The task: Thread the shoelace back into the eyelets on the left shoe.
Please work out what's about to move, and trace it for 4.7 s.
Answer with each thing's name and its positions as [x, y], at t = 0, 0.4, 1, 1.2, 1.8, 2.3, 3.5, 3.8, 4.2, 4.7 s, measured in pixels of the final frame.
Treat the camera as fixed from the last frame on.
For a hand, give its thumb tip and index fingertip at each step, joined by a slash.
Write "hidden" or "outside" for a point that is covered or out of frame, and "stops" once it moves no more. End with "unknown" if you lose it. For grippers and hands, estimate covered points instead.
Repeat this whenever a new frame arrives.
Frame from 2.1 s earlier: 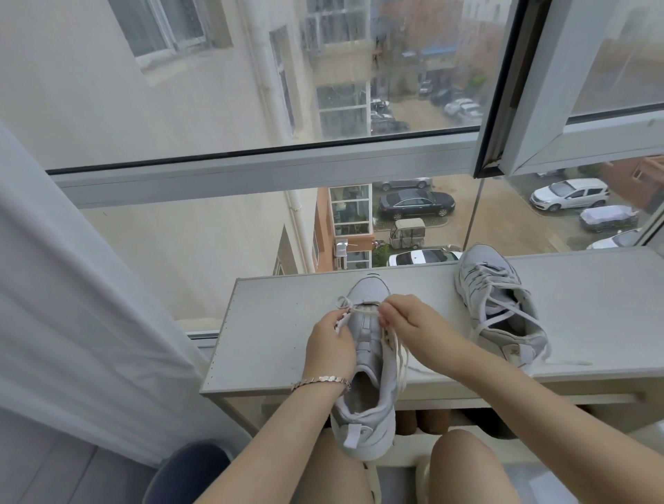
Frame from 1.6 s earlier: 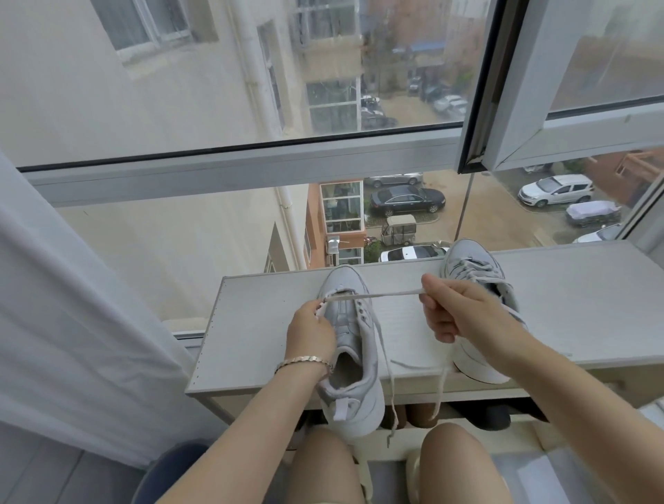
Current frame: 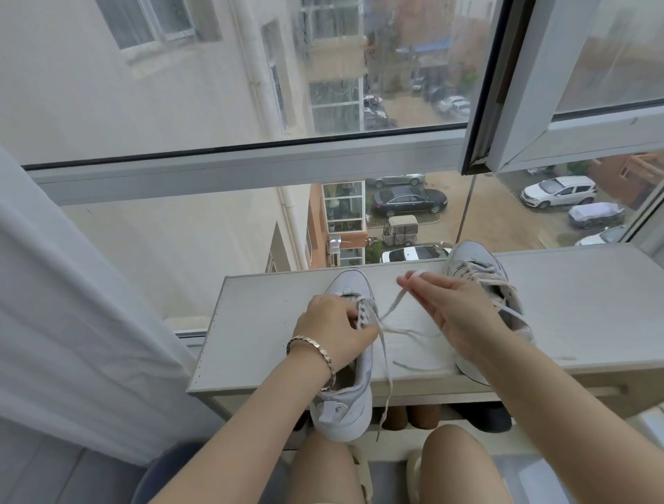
white shoelace: [385, 320] [380, 319] [382, 324] [379, 324] [380, 328] [379, 333] [375, 339] [376, 333] [375, 334] [376, 329]
left hand: [370, 320]/[352, 335] [369, 333]/[358, 342] [368, 341]/[366, 328] [369, 349]/[367, 334] [370, 346]/[368, 330] [368, 351]/[369, 332] [362, 339]/[369, 330] [359, 338]/[365, 329] [356, 339]/[366, 330] [354, 328]/[359, 325]
right hand: [408, 282]/[402, 276] [384, 306]/[383, 294] [375, 313]/[380, 297] [377, 310]/[376, 308] [369, 313]/[375, 313] [366, 320]/[376, 318] [364, 330]/[356, 326] [366, 321]/[358, 320] [368, 326]/[362, 324] [411, 300]/[400, 311]

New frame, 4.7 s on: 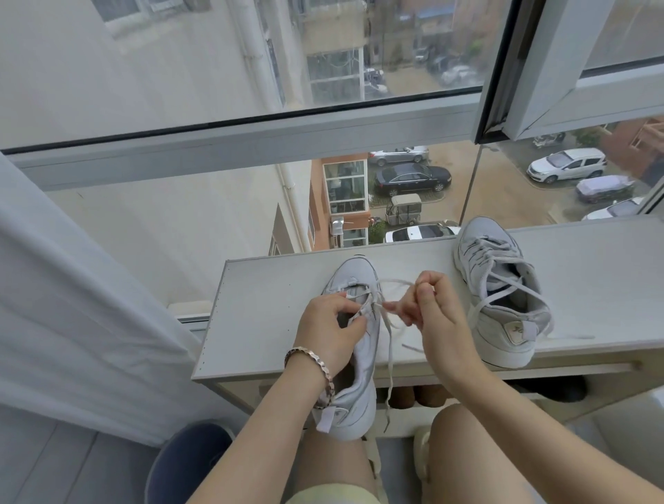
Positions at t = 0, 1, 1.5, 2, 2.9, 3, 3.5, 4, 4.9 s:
white and grey sneaker: [357, 351] [352, 334] [354, 335] stops
white shoelace: [385, 311] [373, 291] [392, 306] [389, 297] [378, 304] [378, 303] [395, 305] [421, 292] [352, 296]
left hand: [361, 310]/[366, 307] [353, 289]/[354, 288] [351, 289]/[351, 286] [355, 291]/[355, 288] [355, 293]/[358, 291] [364, 293]/[363, 293] [386, 313]/[371, 288] [411, 281]/[419, 272] [312, 247]/[327, 258]
right hand: [422, 280]/[410, 292] [373, 280]/[368, 300] [432, 308]/[462, 333] [432, 304]/[434, 315] [390, 287]/[384, 321] [384, 287]/[378, 304] [399, 280]/[403, 300] [399, 221]/[371, 232] [405, 237]/[392, 249]

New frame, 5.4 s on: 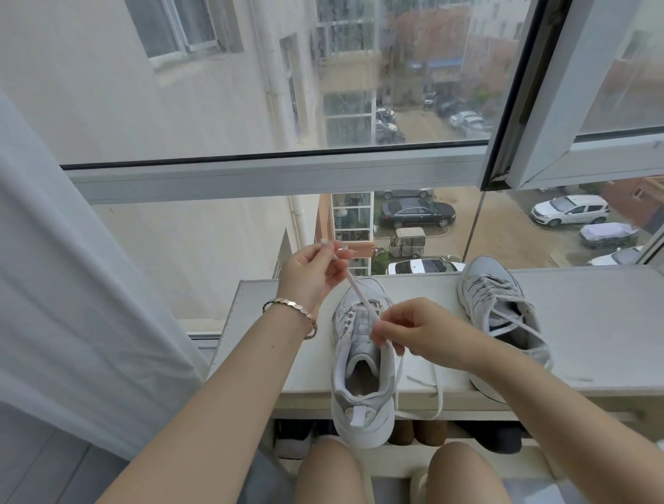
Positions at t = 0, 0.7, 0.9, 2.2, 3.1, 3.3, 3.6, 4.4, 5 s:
white and grey sneaker: [363, 360] [372, 378] [369, 379] [366, 379] [369, 377] [367, 378] [367, 377] [374, 379] [379, 380]
white shoelace: [370, 310] [386, 317] [379, 315] [371, 318] [371, 315] [369, 316] [366, 323] [382, 326] [391, 329]
left hand: [334, 244]/[347, 245] [352, 354]/[362, 364] [351, 352]/[363, 332] [358, 346]/[360, 324] [361, 344]/[362, 322] [358, 344]/[359, 321] [360, 347]/[366, 333] [367, 344]/[374, 356] [368, 344]/[376, 340]
right hand: [368, 321]/[372, 345] [377, 307]/[371, 307] [371, 311]/[368, 310] [354, 320]/[368, 329] [366, 323]/[359, 327] [362, 323]/[354, 323] [365, 329]/[358, 332] [377, 320]/[373, 322] [388, 321]/[387, 316]

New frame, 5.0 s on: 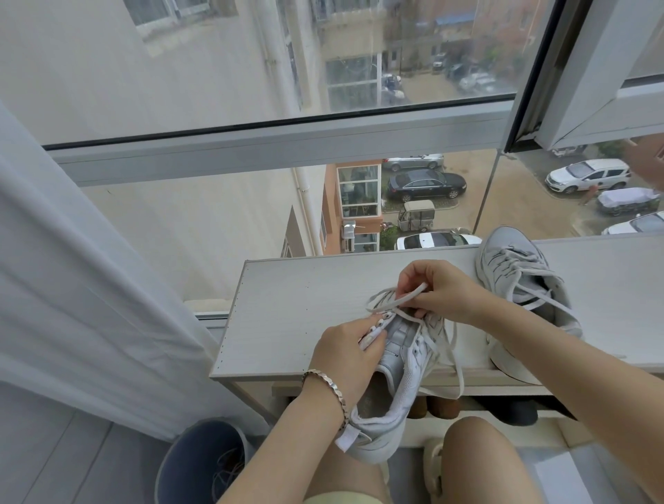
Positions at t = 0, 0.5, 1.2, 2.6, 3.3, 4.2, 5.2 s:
white and grey sneaker: [395, 367] [395, 367] [394, 368] [397, 367] [378, 339] [391, 343] [387, 342]
white shoelace: [405, 308] [403, 308] [394, 310] [426, 334] [417, 304] [423, 289] [398, 293]
left hand: [380, 324]/[389, 319] [379, 324]/[387, 318] [380, 325]/[385, 309] [389, 329]/[396, 337] [349, 291]/[347, 323] [359, 296]/[362, 324] [308, 275]/[308, 270]
right hand: [401, 300]/[401, 294] [406, 303]/[403, 298] [389, 310]/[376, 305] [386, 316]/[375, 318] [456, 261]/[461, 274] [470, 274]/[465, 310] [451, 281]/[448, 305]

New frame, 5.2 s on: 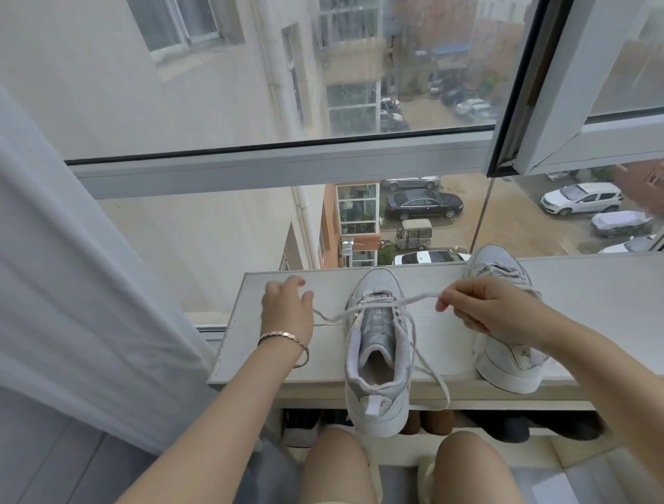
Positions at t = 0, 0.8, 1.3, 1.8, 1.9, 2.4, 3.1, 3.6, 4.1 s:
white and grey sneaker: [378, 350] [376, 350] [395, 370] [393, 375] [392, 375] [391, 374] [391, 374] [396, 374] [396, 373]
white shoelace: [389, 304] [373, 301] [380, 320] [380, 325] [379, 325] [382, 323] [381, 327] [388, 325] [391, 324]
left hand: [305, 287]/[305, 282] [364, 303]/[363, 299] [378, 325]/[377, 326] [376, 331]/[376, 336] [380, 332]/[378, 334] [374, 332]/[380, 321] [405, 359]/[391, 326] [402, 351]/[385, 308] [400, 356]/[388, 314]
right hand: [437, 293]/[434, 315] [391, 361]/[395, 344] [411, 373]/[415, 354] [394, 367]/[408, 352] [394, 365]/[407, 351] [393, 363]/[404, 353] [399, 364]/[387, 343] [397, 323]/[398, 332] [398, 332]/[405, 334]

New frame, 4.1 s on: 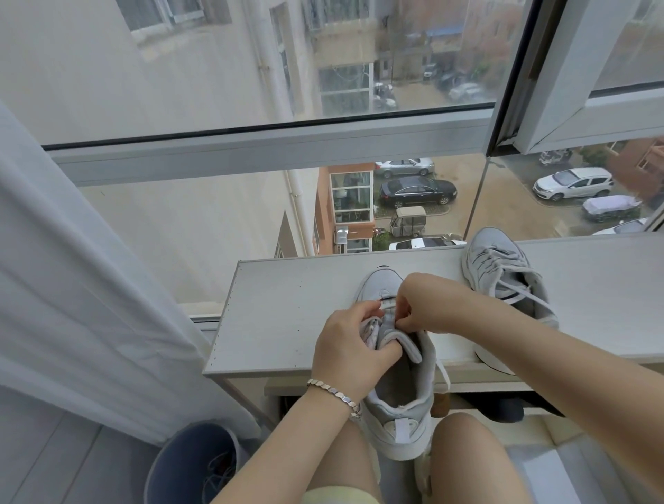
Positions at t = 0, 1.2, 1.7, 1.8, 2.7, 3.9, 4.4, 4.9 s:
white and grey sneaker: [395, 360] [397, 351] [395, 350] [393, 349] [398, 347] stops
white shoelace: [389, 310] [420, 318] [409, 306] [417, 315] [430, 296] [395, 295] [414, 275] [410, 291]
left hand: [398, 342]/[386, 300] [396, 333]/[385, 309] [393, 326]/[381, 305] [390, 328]/[380, 304] [398, 322]/[392, 295] [376, 229]/[391, 231] [384, 281]/[385, 276] [426, 336]/[396, 293]
right hand: [396, 318]/[403, 320] [478, 289]/[475, 300] [407, 291]/[410, 296] [433, 308]/[440, 322] [444, 270]/[455, 291] [392, 328]/[409, 347] [454, 271]/[445, 273] [421, 282]/[418, 287]

